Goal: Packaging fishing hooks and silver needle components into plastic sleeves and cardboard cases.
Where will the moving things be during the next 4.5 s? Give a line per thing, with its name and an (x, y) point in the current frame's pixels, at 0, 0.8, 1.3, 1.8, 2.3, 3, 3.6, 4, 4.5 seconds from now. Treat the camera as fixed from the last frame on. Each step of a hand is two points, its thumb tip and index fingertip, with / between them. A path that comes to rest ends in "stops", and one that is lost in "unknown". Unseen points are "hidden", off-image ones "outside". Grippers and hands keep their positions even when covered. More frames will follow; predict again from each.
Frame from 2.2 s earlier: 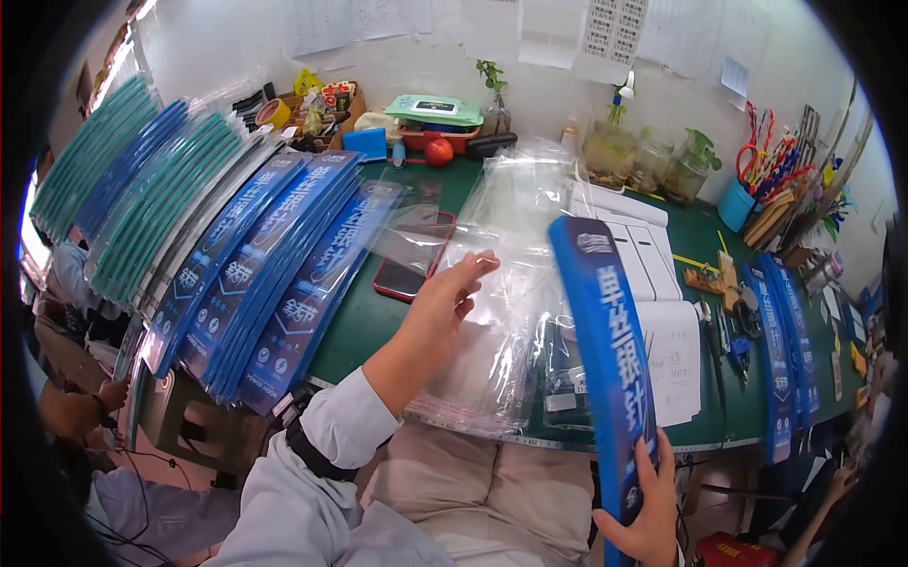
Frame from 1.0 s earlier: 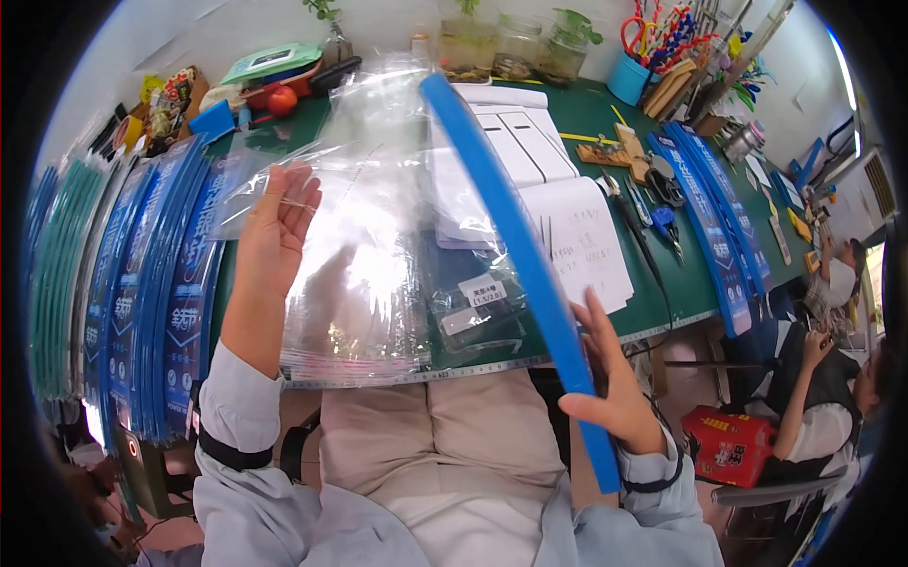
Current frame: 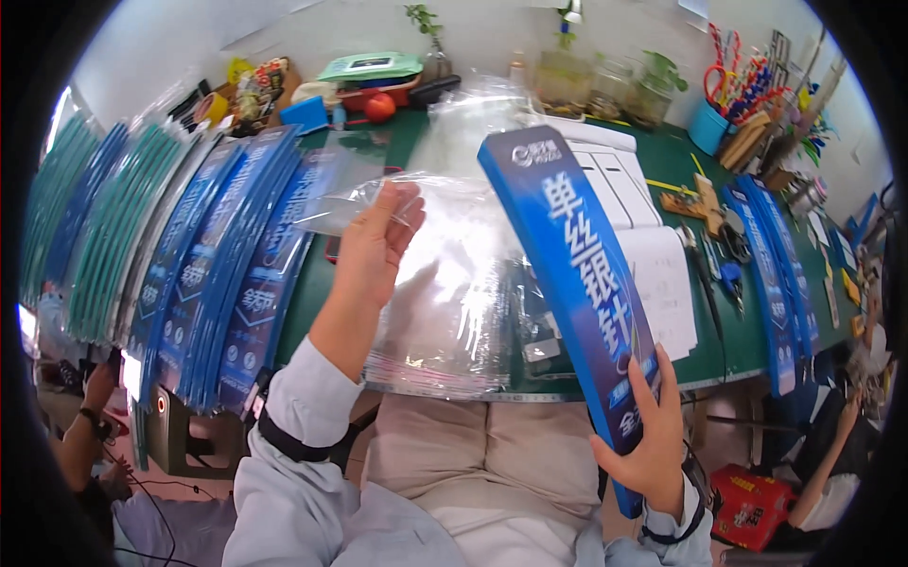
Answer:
long blue fishing hook case: (585, 291) (527, 319) (517, 324) (511, 328) (508, 286) (411, 274) (448, 260) (440, 268) (437, 269)
clear plastic sleeve: (362, 206) (360, 211) (366, 206) (373, 206) (470, 230) (411, 274) (448, 264) (441, 274) (441, 276)
left hand: (385, 183)/(406, 188) (401, 196)/(415, 182) (423, 219)/(429, 196) (417, 210)/(439, 210) (522, 328)/(523, 309) (315, 101)/(423, 86) (419, 317)/(494, 313) (434, 431)/(447, 418) (430, 448)/(423, 422)
right hand: (602, 442)/(634, 362) (573, 449)/(585, 387) (560, 463)/(573, 399) unknown

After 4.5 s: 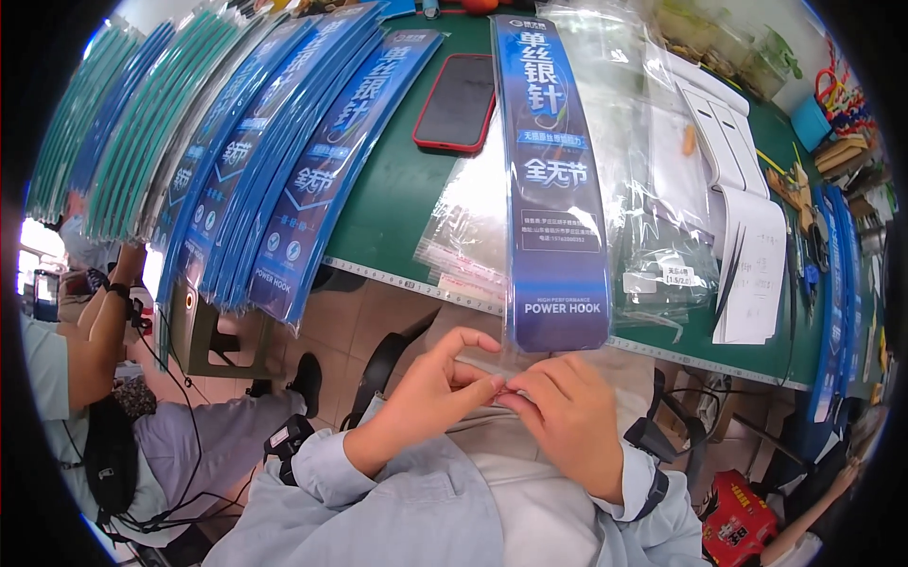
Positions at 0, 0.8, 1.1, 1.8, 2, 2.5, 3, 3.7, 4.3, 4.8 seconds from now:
long blue fishing hook case: (553, 170) (553, 170) (553, 170) (553, 170) (553, 170) (541, 177) (541, 168) (540, 171) (545, 169) (539, 159)
clear plastic sleeve: (553, 181) (545, 185) (547, 183) (539, 186) (550, 187) (541, 182) (541, 175) (539, 174) (545, 172) (539, 159)
left hand: (498, 382)/(493, 349) (487, 381)/(478, 339) (486, 380)/(479, 333) (475, 381)/(468, 327) (466, 360)/(463, 332) (519, 353)/(539, 329) (475, 341)/(497, 334) (484, 322)/(469, 328) (472, 299)/(459, 304) (509, 343)/(536, 301)
right hand: (510, 399)/(521, 386) (529, 418)/(543, 405) (501, 409)/(503, 395) (757, 453)/(757, 459) (752, 453)/(757, 467) (565, 356)/(568, 339) (576, 358)/(567, 345) (570, 339)/(582, 341) (583, 317)/(592, 306) (557, 357)/(550, 313)

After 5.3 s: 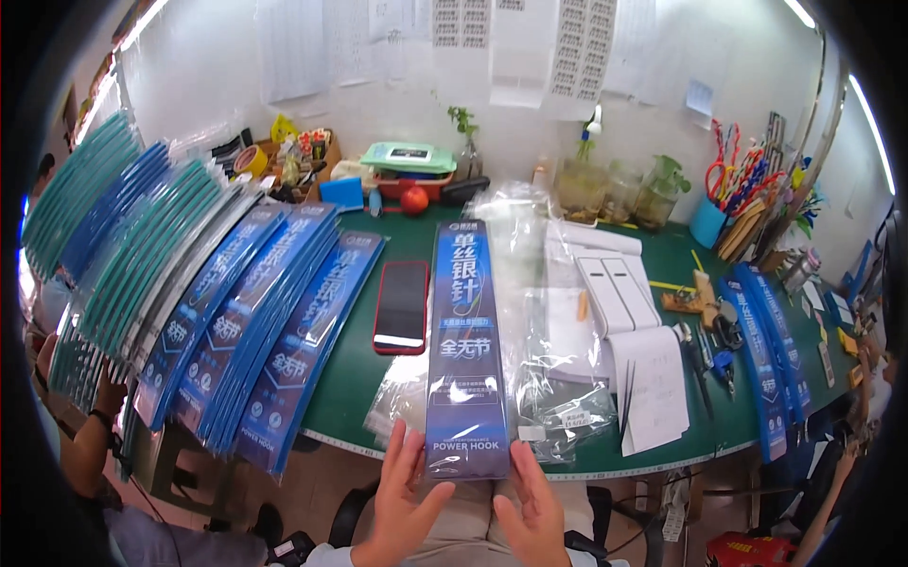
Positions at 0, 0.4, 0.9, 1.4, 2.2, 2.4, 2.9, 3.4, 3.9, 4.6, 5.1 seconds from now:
long blue fishing hook case: (465, 347) (442, 343) (429, 336) (429, 336) (429, 336) (429, 336) (429, 336) (429, 336) (429, 336) (425, 338) (441, 294)
clear plastic sleeve: (465, 347) (442, 343) (429, 336) (429, 336) (429, 336) (429, 336) (429, 336) (429, 336) (429, 336) (425, 338) (441, 294)
clear sleeve with blank white label: (522, 333) (493, 335) (480, 341) (480, 341) (480, 341) (480, 341) (480, 341) (480, 341) (480, 341) (512, 355) (479, 400)
long strip of printed labels: (582, 50) (582, 50) (582, 50) (582, 50) outside outside (581, 22) stops
small white printed sticker: hidden hidden hidden (578, 101) (608, 116) (607, 126) (579, 414) (519, 544) (561, 510) (605, 467) (523, 503)
left hand: (449, 485)/(410, 431) (465, 465)/(472, 446) (469, 503)/(497, 463) (551, 119)/(527, 103) (618, 105)/(619, 105) (623, 103)/(622, 105) (594, 377)/(596, 370) (496, 548)/(500, 537) (403, 483)/(405, 458) (415, 463)/(418, 442) (437, 400)/(424, 358)
right hand: (494, 503)/(515, 450) (465, 502)/(463, 454) (615, 438)/(611, 411) (683, 397)/(680, 368) (652, 106)/(652, 87) (657, 104)/(656, 89) (606, 410)/(624, 398) (515, 556)/(525, 521) (505, 504)/(509, 473) (578, 477)/(578, 469) (533, 532)/(533, 501)

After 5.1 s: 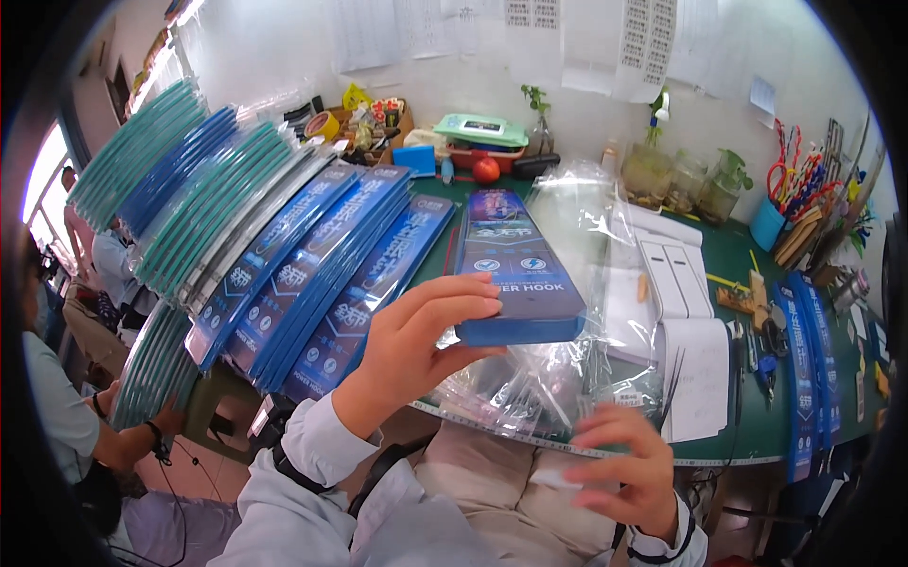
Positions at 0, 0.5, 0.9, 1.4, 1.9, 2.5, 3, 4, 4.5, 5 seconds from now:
long blue fishing hook case: (511, 258) (517, 236) (521, 237) (518, 247) (516, 247) (517, 245) (509, 265) (313, 243) (316, 235) (316, 250)
clear plastic sleeve: (511, 258) (517, 236) (521, 237) (518, 247) (516, 247) (517, 245) (509, 265) (313, 243) (316, 235) (316, 250)
small white printed sticker: (558, 478) (561, 312) (598, 309) (547, 313) (544, 311) (540, 310) (536, 345) hidden hidden hidden
left hand: (498, 351)/(494, 305) (502, 307)/(499, 261) (503, 305)/(510, 261) (509, 326)/(519, 278) (508, 325)/(514, 279) (509, 326)/(497, 313) (504, 373)/(485, 309) (272, 264)/(270, 249) (308, 252)/(307, 224) (447, 350)/(458, 325)
right hand: (564, 500)/(572, 465) (579, 328)/(584, 297) (585, 335)/(604, 323) (564, 316)/(581, 313) (560, 313)/(574, 312) (560, 306)/(598, 275) (596, 303)/(590, 275) (612, 441)/(613, 389) (622, 449)/(623, 423) (594, 484)/(597, 462)

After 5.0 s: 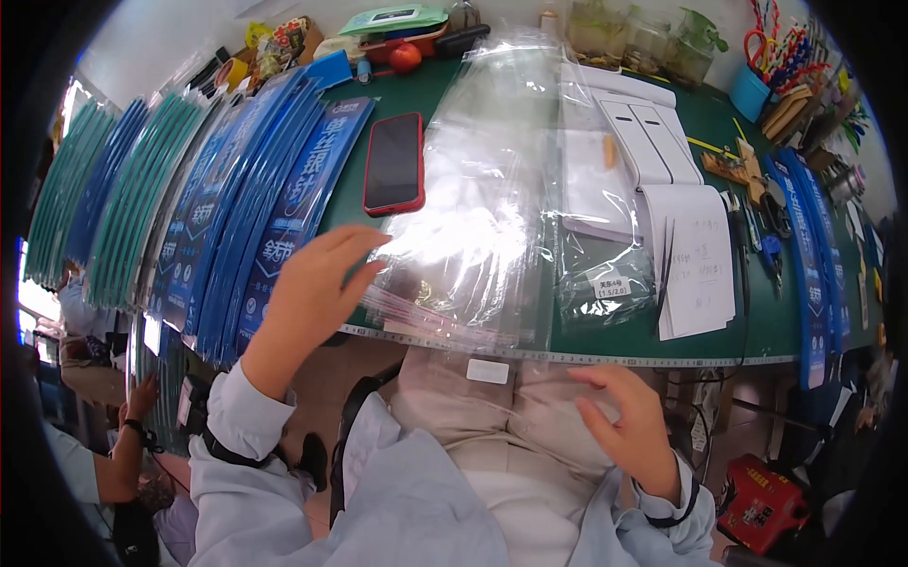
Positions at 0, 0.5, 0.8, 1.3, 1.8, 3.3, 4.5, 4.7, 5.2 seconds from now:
clear sleeve with blank white label: (497, 220) (494, 226) (497, 227) (499, 232) (484, 269) (571, 168) (306, 167) (364, 178) (370, 174)
clear sleeve with printed label: (599, 196) (599, 196) (599, 196) (599, 196) (599, 196) (577, 176) (307, 167) (361, 184) (367, 180)
left hand: (372, 263)/(380, 231) (448, 282)/(439, 243) (453, 279)/(438, 235) (453, 278)/(437, 232) (465, 246)/(442, 209) (502, 100)/(463, 64) (277, 127)/(288, 86) (336, 165)/(326, 126) (407, 186)/(421, 142)
right hand: (583, 402)/(582, 373) (525, 407)/(552, 383) (523, 401)/(548, 381) (529, 401)/(549, 382) (499, 458)/(500, 436) (640, 324)/(639, 293) (543, 351)/(545, 305) (479, 369)/(473, 316) (476, 346)/(464, 309)

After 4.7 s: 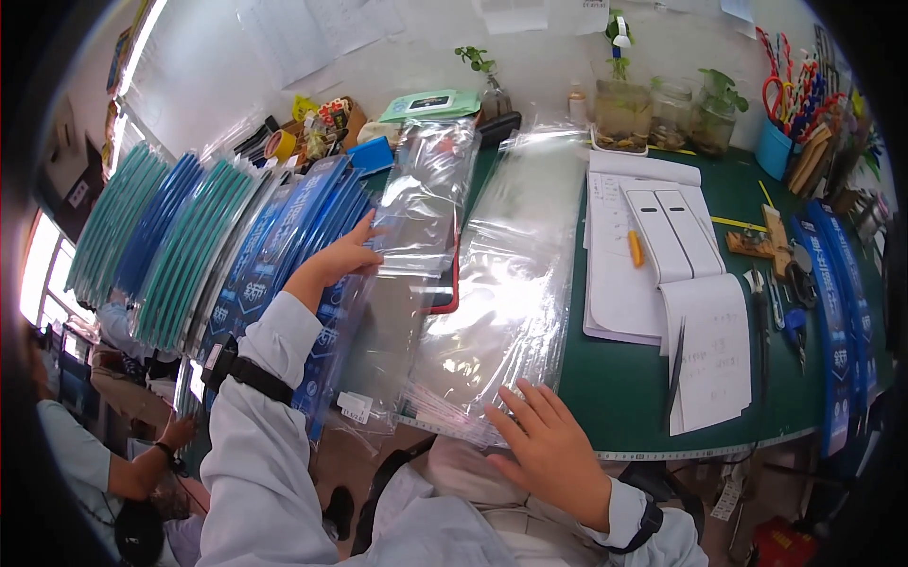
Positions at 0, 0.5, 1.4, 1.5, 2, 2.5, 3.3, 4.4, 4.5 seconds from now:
clear sleeve with printed label: (402, 276) (404, 284) (418, 285) stops
stack of clear plastic sleeves: (504, 276) (509, 277) (528, 277) (542, 279) (545, 278) (545, 278) (545, 278) hidden hidden
long blue fishing hook case: (830, 333) (830, 333) (830, 333) (830, 333) (832, 313) (846, 342) (539, 326) (537, 315) (537, 316)
left hand: (378, 254)/(370, 212) (444, 282)/(457, 239) (467, 279)/(456, 242) (488, 331)/(466, 280) (450, 303)/(442, 261) (500, 369)/(495, 311) (492, 408)/(586, 372) (423, 338)/(487, 323) (422, 338)/(486, 323)
right hand: (498, 456)/(495, 411) (498, 435)/(489, 403) (606, 439)/(592, 407) (618, 456)/(607, 421) (827, 385)/(857, 367) (820, 426)/(854, 413) (602, 469)/(552, 445) (640, 426)/(609, 386) (640, 426)/(609, 386)

